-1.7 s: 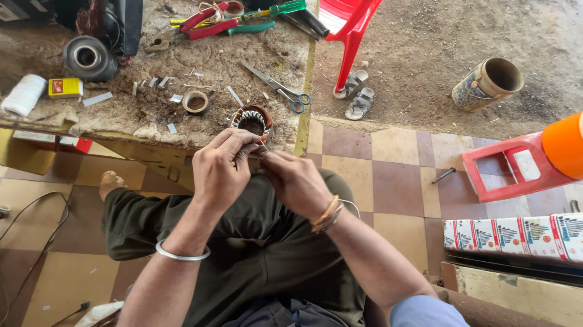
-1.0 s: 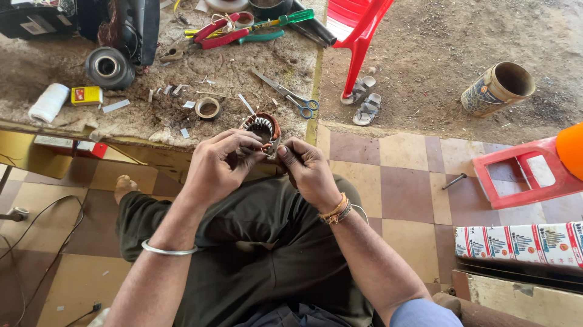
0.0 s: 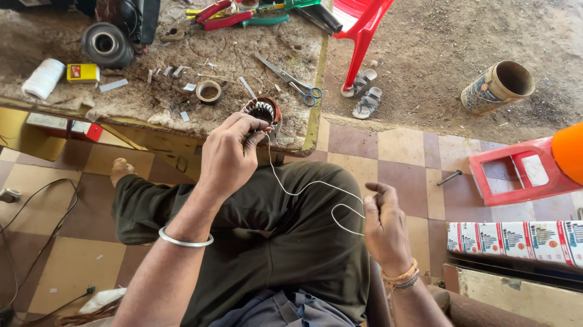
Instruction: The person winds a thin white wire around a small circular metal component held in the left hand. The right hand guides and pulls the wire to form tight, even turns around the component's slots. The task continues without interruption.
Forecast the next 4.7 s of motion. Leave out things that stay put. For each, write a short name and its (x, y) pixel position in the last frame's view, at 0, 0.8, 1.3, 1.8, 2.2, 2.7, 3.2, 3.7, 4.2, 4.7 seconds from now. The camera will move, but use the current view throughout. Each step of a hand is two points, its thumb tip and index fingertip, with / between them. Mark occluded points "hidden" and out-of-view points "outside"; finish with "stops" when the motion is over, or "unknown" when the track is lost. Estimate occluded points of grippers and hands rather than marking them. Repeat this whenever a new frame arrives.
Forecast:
small round copper-wound motor stator: (261, 115) (259, 114) (249, 114) (254, 112) (252, 113) (252, 113) (244, 112) (244, 117) (246, 115) (253, 114)
thin white binding thread: (314, 183) (292, 190) (271, 187) (275, 185) (274, 186) (268, 186) (261, 187) (271, 193) (271, 192) (263, 188)
left hand: (261, 132)/(263, 125) (258, 130)/(262, 125) (252, 130)/(257, 124) (254, 128)/(259, 122) (252, 131)/(258, 123) (248, 132)/(247, 101) (246, 128)/(228, 95) (252, 133)/(236, 103) (249, 131)/(238, 103) (252, 131)/(241, 105)
right hand: (367, 199)/(367, 184) (317, 154)/(315, 144) (291, 144)/(284, 133) (285, 145)/(281, 136) (277, 141)/(272, 133) (278, 144)/(263, 133) (268, 159)/(263, 160) (251, 109)/(245, 99) (250, 102)/(252, 96) (279, 53)/(283, 54)

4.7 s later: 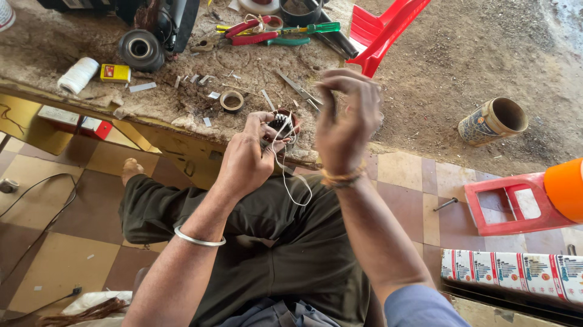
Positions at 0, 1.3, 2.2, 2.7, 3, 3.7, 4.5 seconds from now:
small round copper-wound motor stator: (281, 126) (302, 127) (293, 117) (296, 117) (294, 117) (296, 122) (286, 121)
thin white binding thread: (291, 193) (340, 178) (305, 142) (322, 141) (317, 137) (311, 148) (303, 190)
left hand: (279, 142)/(272, 117) (303, 142)/(308, 134) (293, 136)/(295, 129) (294, 136)/(297, 130) (296, 142)/(296, 126) (290, 147)/(297, 128) (280, 138)/(286, 130)
right hand: (318, 76)/(322, 77) (370, 206)/(367, 203) (322, 135)/(316, 147) (340, 126)/(336, 136) (336, 114)/(331, 127) (326, 140)/(321, 148) (353, 194)/(345, 179)

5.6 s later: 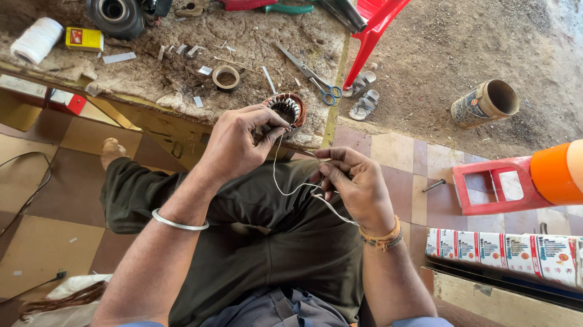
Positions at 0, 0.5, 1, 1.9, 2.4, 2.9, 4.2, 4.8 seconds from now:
small round copper-wound motor stator: (284, 112) (283, 112) (283, 112) (283, 112) (283, 113) (282, 116) (288, 115) (297, 119)
thin white binding thread: (299, 187) (283, 194) (282, 193) (281, 195) (282, 196) (280, 200) (374, 175) (341, 192)
left hand: (282, 130)/(285, 125) (281, 131)/(282, 125) (282, 135)/(281, 127) (282, 131)/(280, 125) (282, 131)/(282, 125) (282, 132)/(280, 127) (285, 134)/(284, 128) (292, 137)/(292, 131)
right hand: (322, 165)/(315, 156) (297, 150)/(298, 140) (291, 138)/(296, 129) (297, 146)/(302, 139) (292, 145)/(297, 145) (297, 114)/(289, 96) (552, 214)/(546, 209) (391, 205)/(392, 206)

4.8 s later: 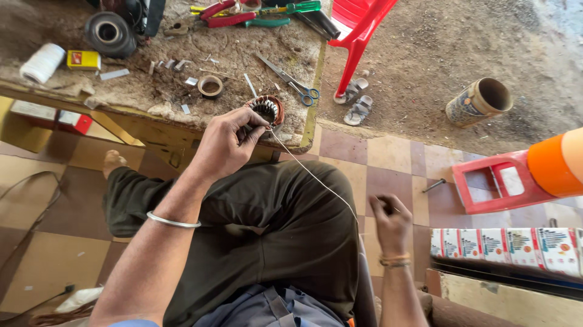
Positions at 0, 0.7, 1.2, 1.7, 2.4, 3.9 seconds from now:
thin white binding thread: (323, 184) (279, 108) (272, 159) (291, 162) (290, 166) (272, 156)
right hand: (371, 193)/(372, 195) (297, 102)/(290, 104) (271, 150)/(267, 154) (311, 99)/(307, 107) (307, 128)/(300, 136) (276, 142)/(274, 132)

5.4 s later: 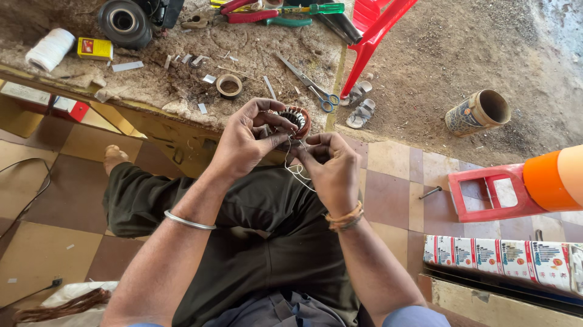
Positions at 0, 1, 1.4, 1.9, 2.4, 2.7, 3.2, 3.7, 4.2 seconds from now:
thin white binding thread: (296, 172) (288, 157) (320, 196) (335, 204) (336, 192) (333, 191) stops
left hand: (287, 134)/(283, 109) (285, 135)/(282, 111) (285, 135)/(285, 113) (288, 137)/(295, 118) (288, 139)/(295, 130) (285, 137)/(292, 129) stops
right hand: (296, 150)/(306, 139) (313, 115)/(316, 118) (397, 253)/(389, 247) (386, 278)/(386, 277) (325, 150)/(322, 137) (308, 126)/(304, 116) (314, 134)/(306, 126) (322, 115)/(321, 102) (312, 123)/(314, 111)

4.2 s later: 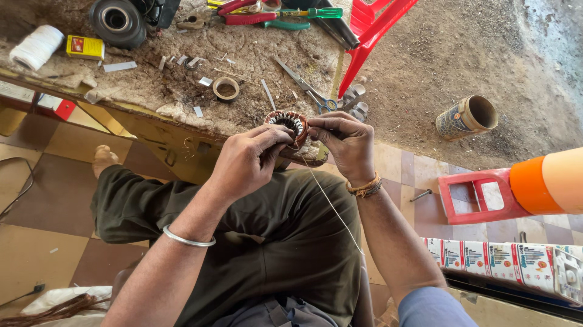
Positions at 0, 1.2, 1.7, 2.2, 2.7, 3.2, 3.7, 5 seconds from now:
thin white binding thread: (329, 200) (329, 202) (299, 153) (325, 189) (298, 172) (324, 149) (345, 184) (316, 178)
right hand: (310, 132)/(312, 121) (309, 119)/(310, 112) (304, 162)/(306, 151) (340, 161)/(325, 171) (318, 168)/(309, 179) (365, 123)/(357, 137) (398, 214)/(392, 226) (318, 186)/(325, 187)

